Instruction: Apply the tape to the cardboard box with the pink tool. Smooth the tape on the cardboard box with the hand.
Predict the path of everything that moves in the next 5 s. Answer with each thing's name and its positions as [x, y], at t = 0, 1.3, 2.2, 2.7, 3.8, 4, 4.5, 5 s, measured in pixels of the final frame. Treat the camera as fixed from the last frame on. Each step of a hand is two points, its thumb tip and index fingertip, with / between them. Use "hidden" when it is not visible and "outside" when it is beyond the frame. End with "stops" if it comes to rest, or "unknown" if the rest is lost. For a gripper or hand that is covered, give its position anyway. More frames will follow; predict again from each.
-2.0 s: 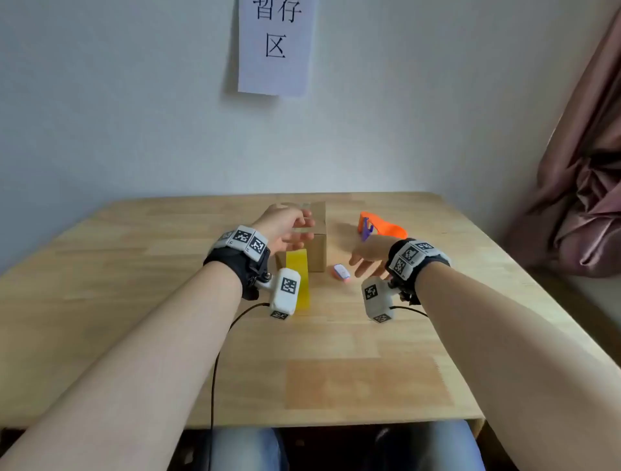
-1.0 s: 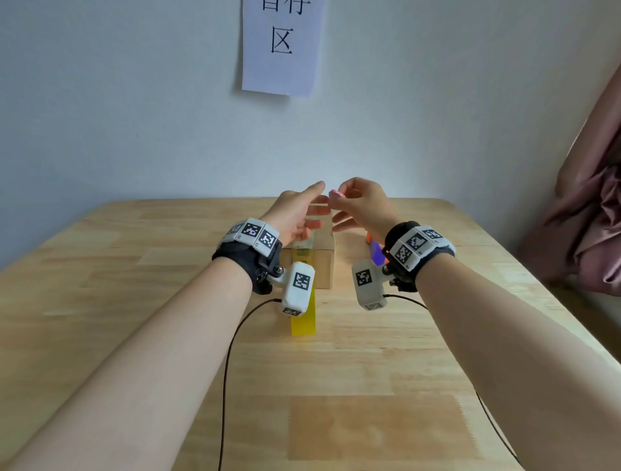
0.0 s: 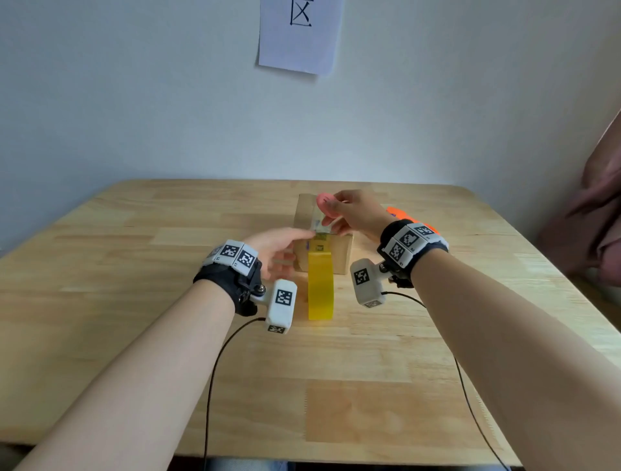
yellow tape roll: [320, 286] [321, 294] [322, 292] [322, 292] [323, 292] [323, 293] [385, 263] [419, 293]
small pink cutter: [326, 203] [329, 220] [323, 244] [323, 245] [367, 297] stops
left hand: [317, 238]/[304, 253] [332, 264]/[321, 247] [332, 274]/[320, 247] [332, 273]/[319, 248] [331, 272]/[312, 241] [333, 265]/[313, 240] [323, 236]/[318, 248] [320, 242]/[318, 246]
right hand: [322, 198]/[326, 209] [328, 217]/[324, 220] [316, 248]/[323, 250] [319, 250]/[323, 252] [340, 253]/[355, 279] [314, 259]/[331, 291] [368, 244]/[395, 248] [396, 276]/[417, 275]

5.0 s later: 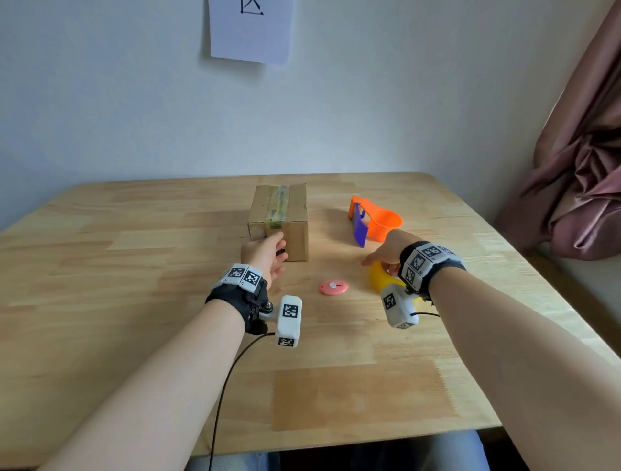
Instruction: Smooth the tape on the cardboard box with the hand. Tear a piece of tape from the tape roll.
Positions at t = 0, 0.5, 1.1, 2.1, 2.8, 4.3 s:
yellow tape roll: [384, 278] [408, 264] [408, 264] [408, 264] [408, 264] [303, 239]
left hand: [284, 234]/[282, 238] [281, 239]/[278, 245] [280, 243]/[278, 248] [283, 255]/[281, 257] [282, 257]/[281, 257] [308, 230]/[310, 226]
right hand: [360, 262]/[380, 260] [286, 206]/[282, 205] [265, 225]/[270, 211] [266, 236]/[271, 211] [270, 239]/[268, 210] [307, 222]/[305, 210]

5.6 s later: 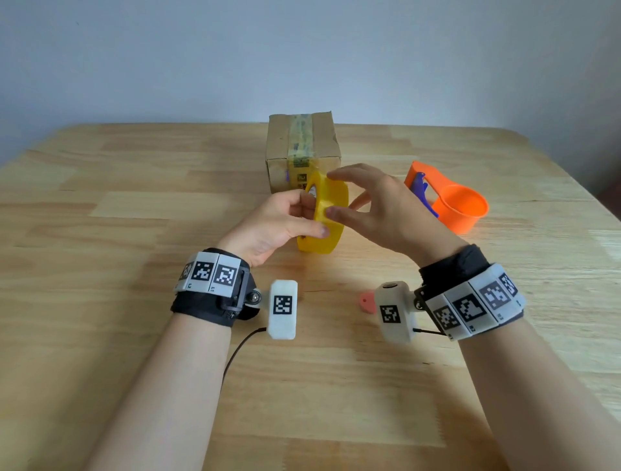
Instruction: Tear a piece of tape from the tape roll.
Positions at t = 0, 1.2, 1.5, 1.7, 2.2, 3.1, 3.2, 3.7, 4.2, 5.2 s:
yellow tape roll: [324, 213] [336, 236] [336, 235] [334, 235] [334, 235] [333, 235] [334, 234] [333, 234] [332, 234] [325, 225]
left hand: [328, 236]/[323, 214] [357, 236]/[354, 225] [354, 235]/[351, 221] [351, 233]/[348, 219] [352, 234]/[348, 220] [351, 235]/[348, 219] [347, 233]/[347, 218] [349, 232]/[347, 217] [347, 231]/[347, 217] [337, 224]/[341, 219]
right hand: [326, 209]/[328, 176] [339, 198]/[350, 198] [340, 195]/[349, 194] [338, 193]/[344, 194] [338, 196]/[347, 195] [335, 195]/[352, 194] [335, 194]/[349, 191] [332, 194]/[350, 202] [333, 194]/[349, 196] [342, 195]/[340, 192]

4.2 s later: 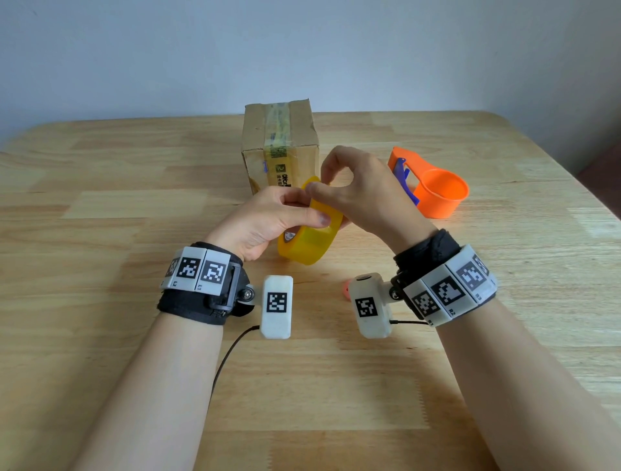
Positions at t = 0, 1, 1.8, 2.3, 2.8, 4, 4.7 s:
yellow tape roll: [310, 224] [302, 215] [302, 221] [302, 222] [300, 216] [300, 216] [306, 215]
left hand: [327, 220]/[327, 206] [314, 213]/[320, 209] [314, 223]/[321, 214] [315, 226]/[324, 215] [312, 214]/[321, 204] [312, 212]/[320, 203] [315, 185]/[318, 192]
right hand: [310, 183]/[326, 184] [319, 184]/[316, 180] [321, 189]/[322, 192] [324, 197]/[325, 198] [323, 186]/[319, 186] [326, 178]/[322, 184] [327, 175]/[330, 177]

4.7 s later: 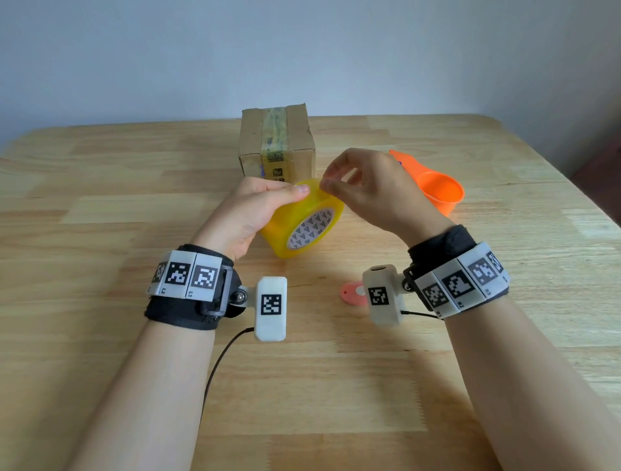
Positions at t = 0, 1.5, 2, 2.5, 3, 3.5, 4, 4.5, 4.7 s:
yellow tape roll: [304, 218] [316, 227] [325, 233] [318, 232] stops
left hand: [312, 189]/[315, 196] [341, 194]/[321, 212] [328, 178]/[323, 171] [314, 170]/[317, 172] [317, 179]/[318, 161] [323, 185]/[316, 171] [329, 177]/[323, 172] [322, 176]/[322, 177] [322, 174]/[319, 174]
right hand: [324, 179]/[326, 181] [331, 162]/[336, 164] [327, 159]/[329, 164] [322, 166]/[327, 148] [334, 162]/[327, 169] [335, 162]/[329, 168] [333, 165]/[327, 172] [335, 162]/[342, 142] [330, 173]/[330, 172]

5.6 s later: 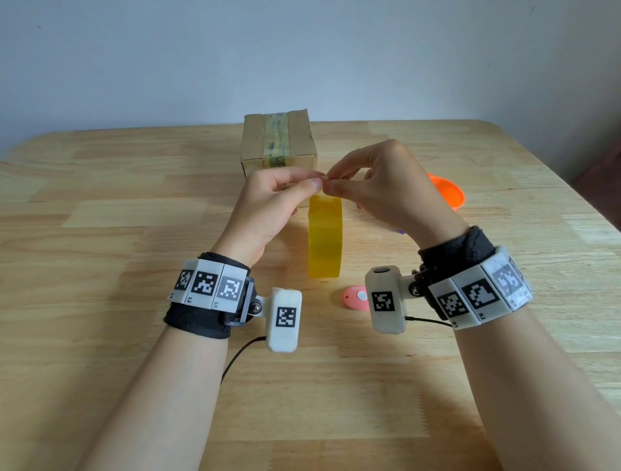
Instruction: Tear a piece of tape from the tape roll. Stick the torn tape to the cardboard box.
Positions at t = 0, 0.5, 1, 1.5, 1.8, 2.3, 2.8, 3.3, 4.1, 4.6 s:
yellow tape roll: [325, 236] [320, 235] [317, 236] [323, 235] [323, 236] [328, 213] [388, 247] stops
small pink cutter: [356, 297] [356, 297] [356, 297] [356, 297] [356, 297] [356, 297] [356, 297] [356, 297] [369, 326] [344, 301]
left hand: [319, 177]/[329, 175] [319, 180]/[327, 180] [319, 181]/[318, 173] [318, 196]/[317, 185] [331, 215]/[321, 186] [323, 216]/[317, 198] [303, 196]/[303, 190] [273, 197]/[240, 176] [265, 245]/[227, 227] [269, 246]/[230, 230]
right hand: [327, 183]/[327, 183] [327, 178]/[328, 183] [327, 179]/[325, 185] [322, 174]/[328, 185] [325, 182]/[333, 192] [323, 191]/[341, 170] [360, 236]/[367, 216] [320, 195]/[317, 160] [360, 316]/[353, 291] [348, 263]/[343, 258]

